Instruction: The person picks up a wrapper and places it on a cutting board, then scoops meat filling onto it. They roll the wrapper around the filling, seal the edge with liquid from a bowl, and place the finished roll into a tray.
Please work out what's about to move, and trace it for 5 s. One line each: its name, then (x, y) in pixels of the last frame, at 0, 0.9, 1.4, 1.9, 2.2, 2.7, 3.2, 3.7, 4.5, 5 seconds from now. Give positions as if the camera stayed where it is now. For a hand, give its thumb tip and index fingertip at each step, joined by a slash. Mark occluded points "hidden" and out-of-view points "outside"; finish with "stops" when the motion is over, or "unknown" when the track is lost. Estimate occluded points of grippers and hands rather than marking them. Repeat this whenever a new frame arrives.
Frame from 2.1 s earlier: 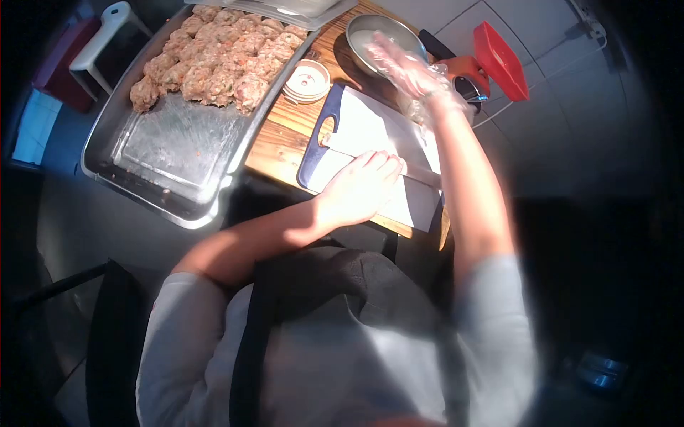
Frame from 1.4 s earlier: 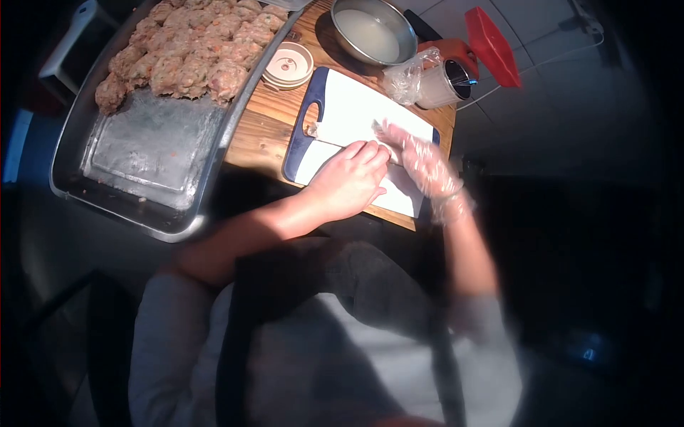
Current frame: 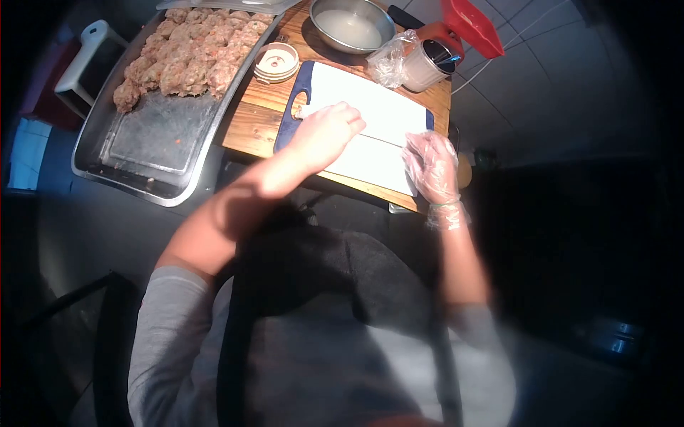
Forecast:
filled spring roll: (366, 128) (371, 92) (437, 97) (457, 101) (446, 124) (413, 110) (400, 99) (400, 117) (413, 89) (406, 85)
left hand: (356, 137)/(359, 125) (369, 86)/(368, 72) (475, 99)/(458, 95) (498, 98)/(476, 90) (473, 125)/(477, 100) (464, 96)/(463, 75) (434, 92)/(449, 72) (457, 117)/(439, 99) (415, 101)/(418, 31) (439, 107)/(426, 95)
right hand: (402, 153)/(404, 136) (408, 114)/(416, 103) (420, 149)/(402, 118) (399, 131)/(413, 84) (497, 125)/(479, 68) (456, 74)/(458, 50) (429, 111)/(443, 70) (490, 95)/(452, 60) (384, 82)/(381, 71) (453, 120)/(457, 54)

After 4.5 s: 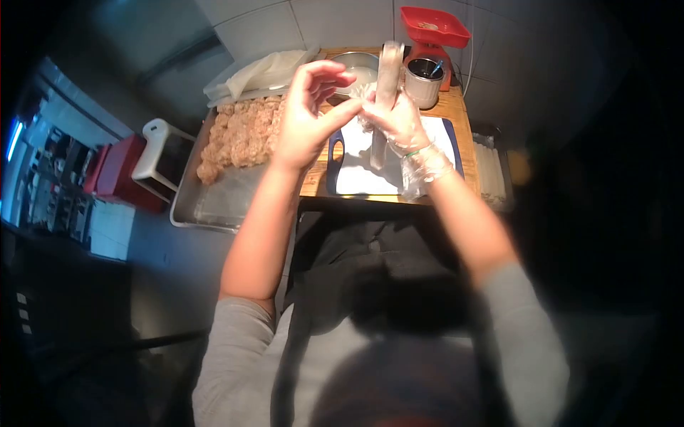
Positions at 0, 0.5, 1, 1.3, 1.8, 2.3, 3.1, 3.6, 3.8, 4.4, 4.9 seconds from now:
filled spring roll: (385, 105) (378, 105) (366, 109) (370, 109) (374, 105) (377, 104) (399, 154) (352, 82) (255, 65) (497, 141) (497, 174)
left hand: (362, 110)/(344, 69) (404, 107)/(397, 104) (403, 112)/(398, 97) (410, 110)/(402, 94) (398, 115)/(399, 106) (403, 115)/(404, 102) (387, 171)/(388, 137) (360, 82)/(356, 79) (282, 32)/(278, 38) (476, 111)/(473, 94) (379, 169)/(375, 144)
right hand: (360, 109)/(360, 104) (397, 108)/(380, 66) (374, 108)/(363, 99) (374, 104)/(368, 93) (384, 128)/(376, 101) (376, 132)/(381, 97) (426, 167)/(422, 142) (438, 148)/(438, 129) (437, 152)/(437, 132) (518, 126)/(503, 115) (490, 175)/(494, 171)

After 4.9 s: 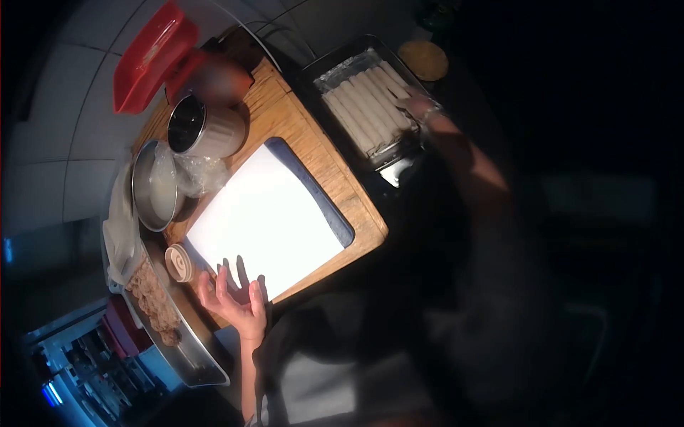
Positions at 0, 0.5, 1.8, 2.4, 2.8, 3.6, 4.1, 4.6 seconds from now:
thin round wrapper sheet: (120, 224) (120, 224) (120, 224) (87, 263) (191, 257) (190, 258) (171, 280) (257, 233)
left hand: (250, 281)/(223, 267) (252, 278)/(223, 264) (129, 323)/(120, 321) (45, 309)/(41, 297) (154, 372)/(125, 333) (127, 308)/(112, 283) (78, 279)/(62, 262) (239, 293)/(221, 281)
right hand: (395, 101)/(398, 90) (385, 94)/(389, 84) (256, 247)/(229, 223) (208, 288)/(175, 256) (125, 302)/(108, 285) (149, 249)/(143, 228) (222, 347)/(194, 327) (297, 208)/(285, 166)

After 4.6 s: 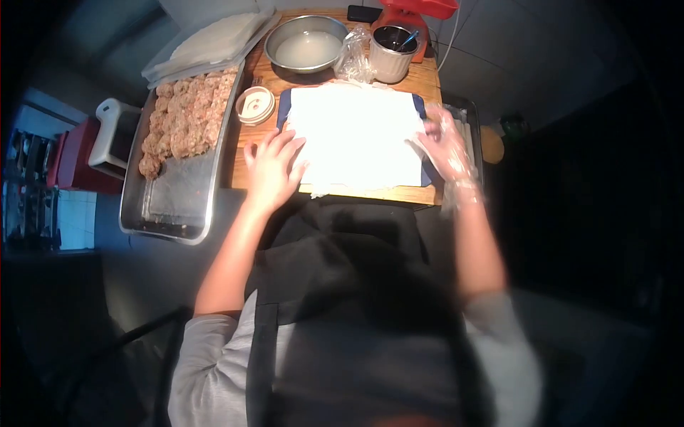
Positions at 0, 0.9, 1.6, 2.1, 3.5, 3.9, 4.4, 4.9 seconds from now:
portion of meat filling: hidden (129, 183) (149, 193) (238, 50) (360, 145) (343, 144) (330, 141) (317, 137)
left hand: (302, 162)/(300, 141) (300, 149)/(295, 133) (300, 148)/(293, 125) (300, 163)/(297, 139) (353, 152)/(350, 142) (326, 150)/(324, 140) (321, 148)/(322, 112) (306, 148)/(307, 121)
right hand: (414, 141)/(425, 116) (157, 172)/(134, 170) (160, 194)/(140, 184) (207, 86)/(195, 64) (368, 149)/(364, 138) (356, 152)/(357, 140) (333, 150)/(334, 133) (317, 146)/(325, 132)

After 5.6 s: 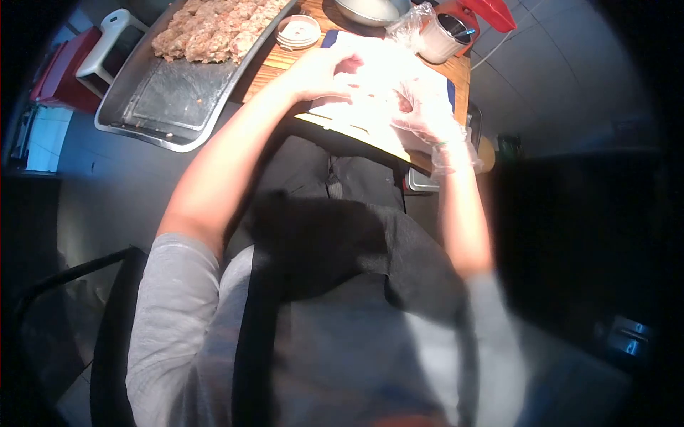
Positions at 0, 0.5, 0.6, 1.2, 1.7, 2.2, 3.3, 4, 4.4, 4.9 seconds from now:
portion of meat filling: (376, 92) (392, 102) (395, 103) (388, 106) (388, 107) (395, 111) (413, 118) (418, 121) (405, 112) (388, 102)
left hand: (355, 88)/(357, 63) (392, 100)/(391, 80) (392, 103)/(396, 83) (380, 95)/(392, 71) (381, 97)/(391, 72) (387, 107)/(393, 77) (387, 106)/(418, 79) (408, 120)/(417, 111) (379, 107)/(389, 95) (373, 95)/(379, 76)
right hand: (386, 106)/(391, 92) (398, 110)/(403, 94) (405, 113)/(409, 96) (411, 115)/(417, 99) (427, 132)/(435, 115) (434, 134)/(438, 123) (439, 134)/(446, 126) (434, 129)/(437, 123) (436, 126)/(439, 120) (404, 110)/(407, 99)

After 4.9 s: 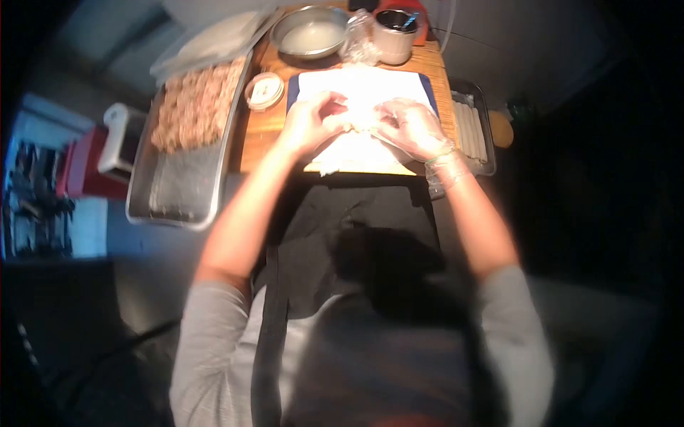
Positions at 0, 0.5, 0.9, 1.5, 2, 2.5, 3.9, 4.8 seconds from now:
portion of meat filling: (361, 125) (354, 131) (345, 127) (344, 124) (351, 123) (359, 124) (361, 130) hidden
left hand: (345, 124)/(344, 104) (343, 130)/(346, 96) (341, 129)/(340, 98) (336, 127)/(338, 97) (340, 122)/(340, 101) (347, 127)/(347, 113) (312, 127)/(315, 101) (333, 131)/(331, 121)
right hand: (377, 127)/(378, 114) (374, 129)/(370, 104) (352, 129)/(356, 113) (353, 127)/(348, 107) (363, 129)/(364, 112) (380, 131)/(373, 113) (426, 142)/(425, 120) (382, 145)/(393, 127)

